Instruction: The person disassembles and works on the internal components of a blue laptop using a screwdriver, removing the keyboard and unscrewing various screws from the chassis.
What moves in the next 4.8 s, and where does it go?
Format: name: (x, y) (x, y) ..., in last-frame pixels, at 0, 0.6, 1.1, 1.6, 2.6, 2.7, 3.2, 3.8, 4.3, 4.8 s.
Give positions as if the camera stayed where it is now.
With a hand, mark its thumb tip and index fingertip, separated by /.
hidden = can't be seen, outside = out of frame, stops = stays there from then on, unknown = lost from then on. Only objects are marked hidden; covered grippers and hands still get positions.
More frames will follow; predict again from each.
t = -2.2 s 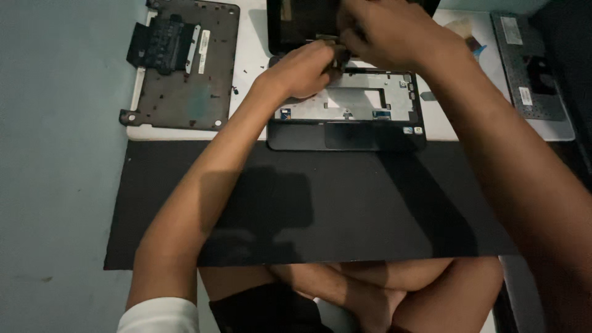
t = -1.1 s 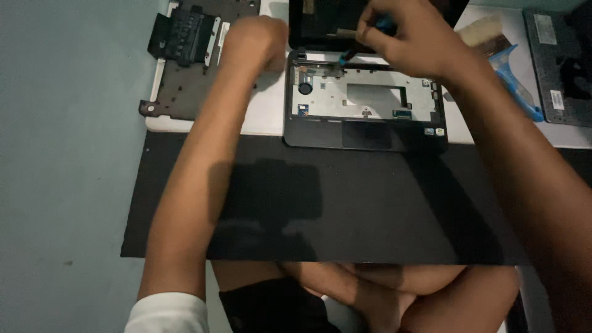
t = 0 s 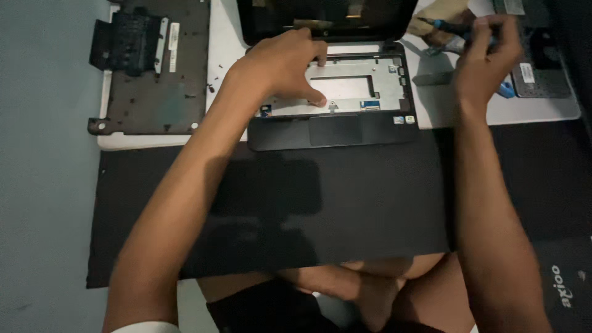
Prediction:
blue and black screwdriver: (453, 29) (437, 49) (457, 59) (452, 71) (430, 74) (425, 79) (430, 67) (433, 61) (412, 74) (413, 75)
left hand: (322, 106)/(321, 64) (289, 64)/(292, 45) (395, 79)/(396, 76) (404, 90)/(406, 91) (393, 91)/(405, 89) (403, 90)/(406, 88) (397, 92)/(394, 88) (394, 93)/(393, 86) (407, 93)/(388, 84) (412, 102)/(404, 89)
right hand: (487, 20)/(479, 26) (435, 48)/(438, 37) (471, 39)/(466, 47) (457, 49)/(461, 59) (434, 56)/(446, 45) (428, 54)/(469, 76) (420, 75)/(427, 46) (416, 74)/(424, 44) (410, 42)/(419, 43) (401, 57)/(405, 40)

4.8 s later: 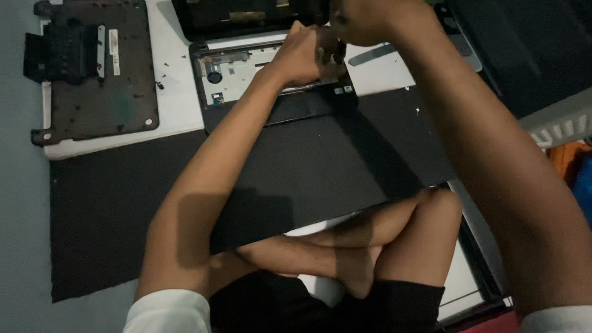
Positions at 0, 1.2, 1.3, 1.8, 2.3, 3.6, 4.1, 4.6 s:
blue and black screwdriver: (340, 46) (349, 47) (352, 39) (354, 40) (355, 38) (350, 24) (340, 36) (339, 51)
left hand: (347, 72)/(338, 63) (337, 72)/(336, 68) (337, 72)/(342, 67) (336, 73)/(342, 69) (348, 74)/(338, 63) (255, 20)/(254, 21) (159, 61)/(158, 59) (193, 46)/(189, 54)
right hand: (326, 31)/(328, 18) (337, 25)/(355, 28) (350, 40)/(348, 22) (342, 32)/(347, 21) (345, 42)/(344, 23) (359, 41)/(349, 34) (351, 45)/(342, 46) (336, 56)/(333, 53)

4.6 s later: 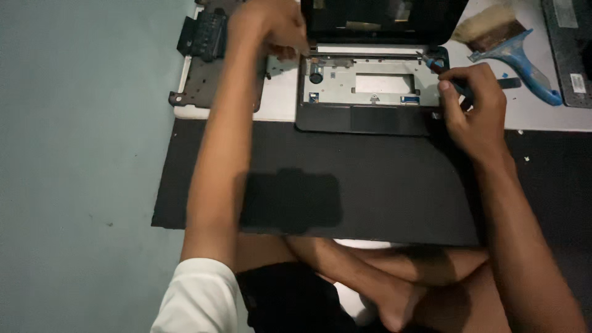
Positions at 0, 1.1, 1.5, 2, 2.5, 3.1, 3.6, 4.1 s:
blue and black screwdriver: (450, 77) (330, 67) (324, 65) (309, 57) (299, 61) (303, 60) (307, 50) (305, 57)
left hand: (305, 47)/(299, 54) (309, 82)/(297, 82) (309, 79)/(299, 79) (296, 58)/(303, 55) (283, 49)/(285, 46) (283, 60)/(285, 66) (300, 85)/(297, 79) (297, 85)/(288, 76)
right hand: (445, 81)/(443, 78) (328, 66)/(329, 63) (315, 67)/(321, 56) (307, 66)/(303, 78) (288, 68)/(281, 40) (287, 45)/(305, 29) (299, 59)/(296, 41) (287, 39)/(303, 38)

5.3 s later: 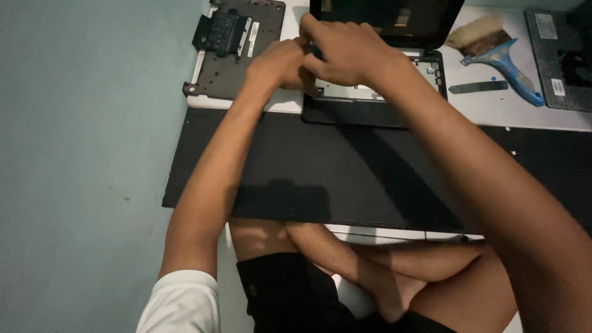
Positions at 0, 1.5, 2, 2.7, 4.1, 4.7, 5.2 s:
blue and black screwdriver: (315, 56) (325, 56) (313, 43) (495, 63) (447, 79) (451, 90) (451, 90)
flat metal pry tool: (478, 87) (478, 87) (478, 87) (478, 87) hidden (495, 72) (479, 86)
left hand: (319, 89)/(312, 71) (310, 91)/(297, 74) (285, 65)/(279, 62) (343, 67)/(343, 58) (391, 130)/(376, 93) (386, 130)/(380, 88) (386, 129)/(378, 88)
right hand: (311, 57)/(308, 42) (321, 56)/(321, 49) (316, 35)/(315, 30) (507, 55)/(507, 56) (449, 61)/(451, 66) (475, 67)/(481, 67) (479, 93)/(488, 83)

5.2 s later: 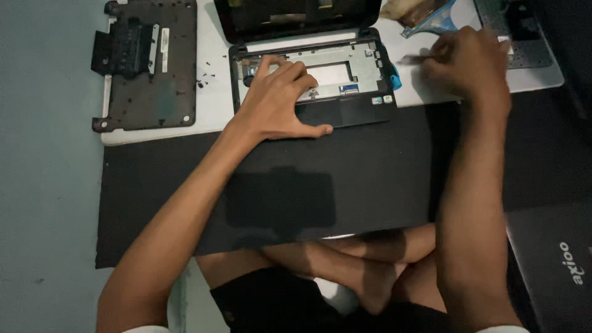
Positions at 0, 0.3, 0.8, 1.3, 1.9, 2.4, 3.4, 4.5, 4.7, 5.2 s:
flat metal pry tool: (426, 60) (395, 68) (336, 154) (331, 158) (336, 181) (337, 174) (358, 161) (396, 144) (397, 141) (396, 132)
left hand: (331, 132)/(316, 85) (328, 132)/(314, 88) (319, 138)/(318, 86) (321, 135)/(318, 86) (322, 132)/(317, 82) (325, 126)/(318, 84) (325, 131)/(317, 84) (331, 132)/(314, 91) (338, 131)/(314, 91) (357, 138)/(337, 82)
right hand: (427, 67)/(435, 55) (402, 61)/(398, 57) (338, 150)/(342, 136) (335, 146)/(337, 135) (333, 143)/(344, 139) (328, 133)/(346, 139) (354, 133)/(370, 137) (380, 127)/(393, 132) (384, 128)/(394, 127) (384, 124)/(395, 123)

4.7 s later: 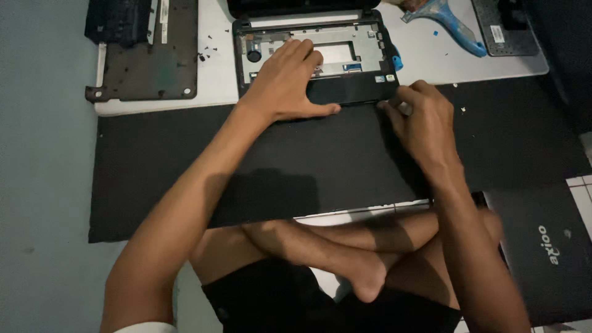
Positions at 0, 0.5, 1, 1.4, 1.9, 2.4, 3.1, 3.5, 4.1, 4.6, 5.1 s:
flat metal pry tool: (403, 108) (403, 102) (404, 102) (417, 105) (400, 86) (399, 85) (398, 83) (397, 83) (397, 79) (394, 62) (386, 40)
left hand: (340, 108)/(316, 68) (358, 116)/(338, 61) (362, 102)/(335, 60) (360, 103)/(335, 61) (353, 109)/(328, 63) (354, 107)/(325, 67) stops
right hand: (383, 107)/(393, 105) (385, 101)/(395, 100) (387, 99)/(399, 92) (402, 83)/(402, 77) (392, 84)/(391, 96) (395, 80)/(395, 85) (392, 73)/(399, 85) (392, 76)/(397, 83) (392, 68)/(395, 84) (391, 51)/(395, 67) (386, 28)/(389, 44)

